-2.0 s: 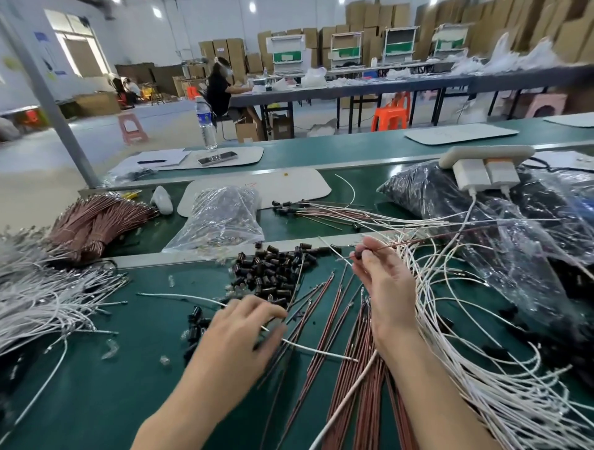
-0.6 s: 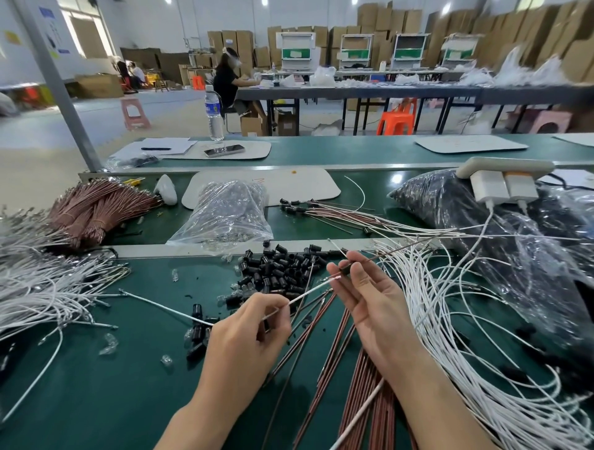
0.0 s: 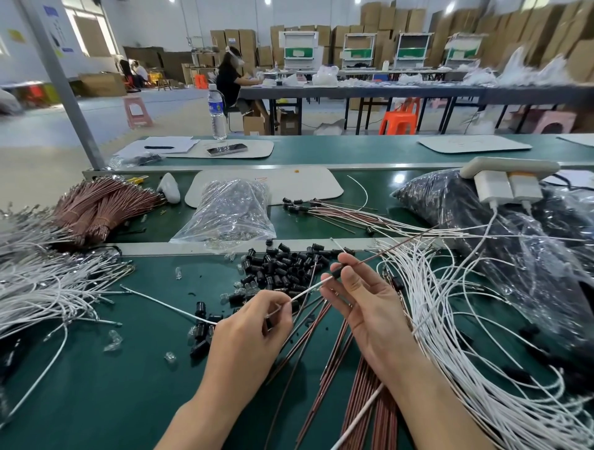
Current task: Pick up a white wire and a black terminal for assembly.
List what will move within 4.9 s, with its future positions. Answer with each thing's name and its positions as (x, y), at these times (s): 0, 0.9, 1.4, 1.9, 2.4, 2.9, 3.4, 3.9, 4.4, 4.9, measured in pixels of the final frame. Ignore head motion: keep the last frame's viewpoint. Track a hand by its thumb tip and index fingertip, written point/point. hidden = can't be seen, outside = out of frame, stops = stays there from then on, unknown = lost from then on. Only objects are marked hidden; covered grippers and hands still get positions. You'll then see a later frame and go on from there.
white wire: (269, 315) (269, 311) (269, 310) (322, 262) (318, 254) (366, 279) (370, 277) (365, 273) stops
brown wire: (385, 251) (341, 278) (352, 283) (318, 268) (297, 245) (347, 290) (365, 286) (361, 287) (359, 287) (358, 282)
black terminal: (337, 273) (301, 298) (299, 298) (259, 275) (243, 272) (298, 300) (316, 289) (306, 298) stops
left hand: (290, 308)/(291, 309) (289, 305)/(293, 305) (293, 306)/(296, 291) (250, 288)/(253, 268) (232, 279)/(239, 274) (290, 306)/(295, 290) (282, 300)/(289, 296) (285, 299)/(293, 305) (286, 300)/(295, 305) (284, 304)/(293, 309)
right hand: (342, 271)/(335, 259) (303, 294)/(296, 281) (308, 289)/(300, 284) (423, 249)/(412, 252) (417, 247)/(392, 240) (306, 291)/(297, 284) (327, 282)/(317, 276) (316, 288)/(306, 281) stops

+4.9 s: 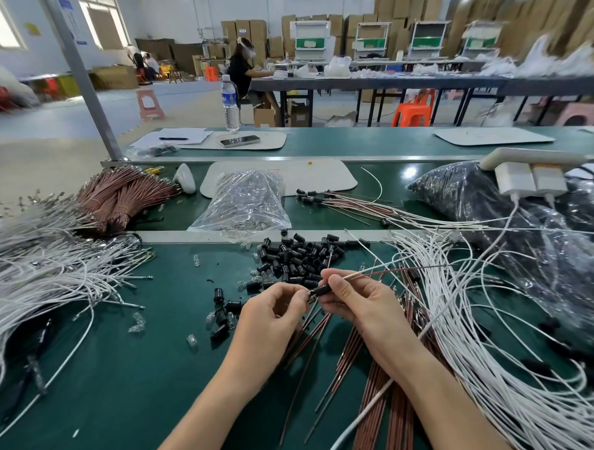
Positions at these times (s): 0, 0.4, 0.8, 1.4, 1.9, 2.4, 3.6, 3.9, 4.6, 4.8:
white wire: (381, 266) (381, 270) (382, 271) (383, 267) (388, 261) (389, 260) (391, 263) (403, 262) (424, 281) (425, 281)
brown wire: (376, 272) (379, 275) (378, 274) (377, 269) (379, 268) (381, 264) (382, 270) (391, 268) (410, 276) (410, 277)
black terminal: (323, 289) (324, 289) (324, 290) (325, 288) (333, 280) (334, 284) (340, 282) (354, 274) (369, 271) (369, 271)
left hand: (302, 292)/(311, 297) (305, 293)/(313, 298) (308, 295)/(314, 297) (311, 298)/(317, 299) (308, 297)/(313, 300) (310, 302)/(312, 304) (317, 296)/(317, 302) (288, 282)/(292, 283) (259, 272)/(266, 271) (260, 278)/(265, 277)
right hand: (331, 277)/(320, 271) (314, 298)/(315, 282) (315, 298)/(315, 285) (316, 295)/(316, 281) (321, 291)/(319, 273) (315, 294)/(319, 274) (316, 290)/(309, 288) (330, 279)/(321, 284) (348, 270)/(339, 275) (350, 270)/(339, 274)

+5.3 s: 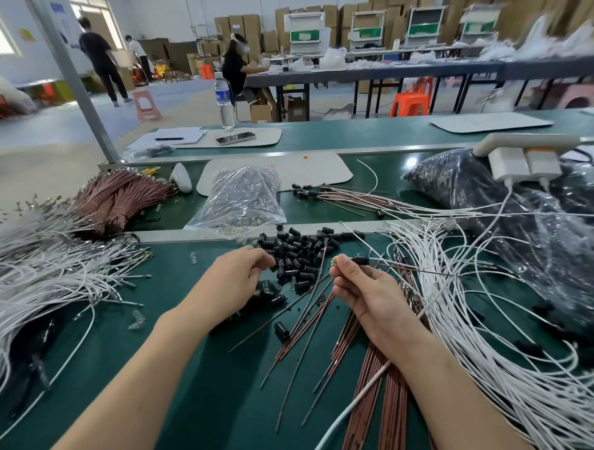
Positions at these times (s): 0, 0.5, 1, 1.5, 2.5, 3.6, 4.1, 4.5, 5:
white wire: (416, 269) (410, 268) (407, 266) (408, 266) (406, 262) (401, 253) (401, 250) (390, 248) (385, 258)
brown wire: (401, 265) (397, 268) (394, 268) (395, 269) (394, 270) (388, 261) (387, 256) (380, 258) (377, 268)
black terminal: (360, 261) (357, 261) (355, 262) (355, 263) (356, 264) (347, 263) (346, 258) (332, 265) (322, 274)
left hand: (254, 265)/(273, 261) (311, 272)/(314, 258) (313, 270)/(319, 260) (314, 271)/(317, 262) (316, 273)/(319, 263) (320, 278)/(322, 268) (318, 275)/(320, 266) (318, 276)/(319, 269) (315, 284)/(318, 268)
right hand: (339, 260)/(331, 265) (337, 260)/(329, 265) (333, 263)/(325, 270) (332, 263)/(324, 269) (334, 264)/(324, 270) (326, 265)/(313, 270) (330, 259)/(315, 262) (339, 257)/(323, 261) (330, 263)/(317, 270)

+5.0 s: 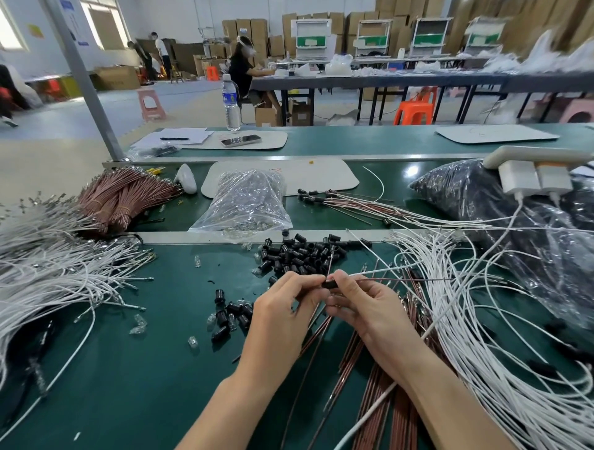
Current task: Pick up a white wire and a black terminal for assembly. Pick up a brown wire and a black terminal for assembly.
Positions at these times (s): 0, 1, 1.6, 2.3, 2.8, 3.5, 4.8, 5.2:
white wire: (394, 269) (380, 278) (332, 249) (408, 208) hidden hidden hidden hidden
brown wire: (385, 279) (371, 281) (323, 248) (382, 203) hidden hidden hidden hidden
black terminal: hidden hidden hidden hidden hidden (430, 274) (451, 263) (375, 278)
white wire: hidden hidden hidden hidden hidden hidden (333, 234) (269, 258)
left hand: (322, 293)/(325, 277) (310, 286)/(318, 289) (240, 244)/(250, 239) (349, 248)/(332, 266) (319, 255)/(313, 261) (281, 275)/(301, 262) (308, 215)/(316, 220) (231, 254)/(246, 260)
right hand: (338, 272)/(324, 279) (332, 277)/(317, 284) (377, 246)/(360, 241) (425, 227)/(420, 222) (405, 279)/(404, 274) (419, 265)/(408, 247) (459, 262)/(441, 256) (382, 272)/(371, 267)

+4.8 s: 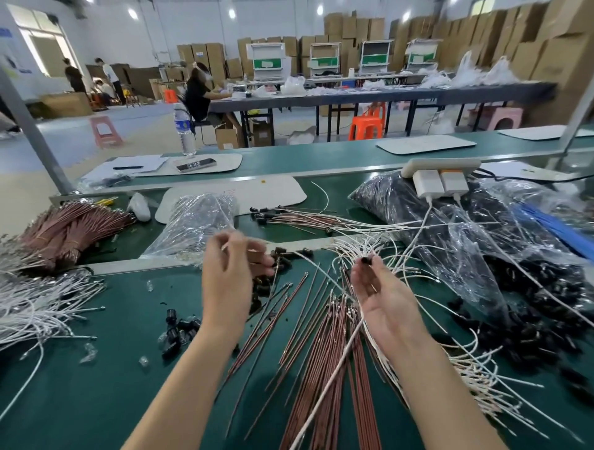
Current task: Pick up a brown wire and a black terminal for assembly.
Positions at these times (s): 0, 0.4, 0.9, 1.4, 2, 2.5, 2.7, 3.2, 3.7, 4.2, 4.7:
black terminal: (367, 261) (308, 281) (284, 287) (308, 274) (303, 275) (293, 279) (283, 285) (297, 274) (281, 285) (307, 273) (313, 274)
white wire: (265, 247) (212, 274) (218, 286) (192, 284) (193, 285) (198, 287) (227, 291) (261, 279) (275, 285) (326, 273) (333, 273)
left hand: (241, 234)/(249, 237) (176, 274)/(190, 278) (277, 295)/(281, 294) (220, 275)/(229, 273) (224, 277)/(233, 277) (242, 282)/(251, 281) (268, 288)/(275, 283) (243, 278)/(254, 281) (245, 280)/(255, 283) (221, 299)/(230, 308) (251, 317)/(250, 324)
right hand: (372, 259)/(359, 256) (312, 275)/(306, 272) (287, 286)/(284, 288) (317, 271)/(304, 268) (311, 270)/(296, 270) (300, 273)/(288, 272) (291, 280)/(281, 273) (305, 275)/(293, 266) (289, 284)/(278, 274) (319, 270)/(302, 266) (327, 268)/(305, 267)

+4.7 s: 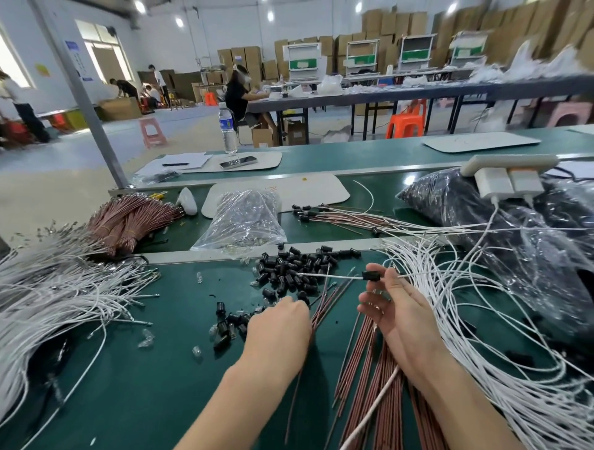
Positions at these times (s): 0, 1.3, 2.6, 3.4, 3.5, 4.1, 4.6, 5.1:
black terminal: (371, 276) (369, 278) (369, 277) (362, 279) (363, 278) (371, 277) (356, 283) (322, 280)
white wire: (394, 276) (392, 278) (391, 278) (387, 280) (387, 280) (396, 280) (390, 282) (371, 281)
brown wire: hidden (217, 255) (280, 271) (278, 272) (287, 276) (299, 272) (331, 282) (349, 276)
left hand: (301, 316)/(299, 323) (232, 257)/(233, 249) (280, 266)/(281, 267) (277, 267)/(278, 268) (282, 271)/(283, 272) (298, 273)/(298, 270) (320, 278)/(335, 279) (314, 280)/(321, 273)
right hand: (388, 269)/(362, 268) (377, 276)/(360, 272) (378, 276)/(363, 265) (372, 278)/(355, 266) (372, 276)/(355, 266) (382, 274)/(364, 271) (366, 278)/(355, 277) (379, 272)/(367, 274)

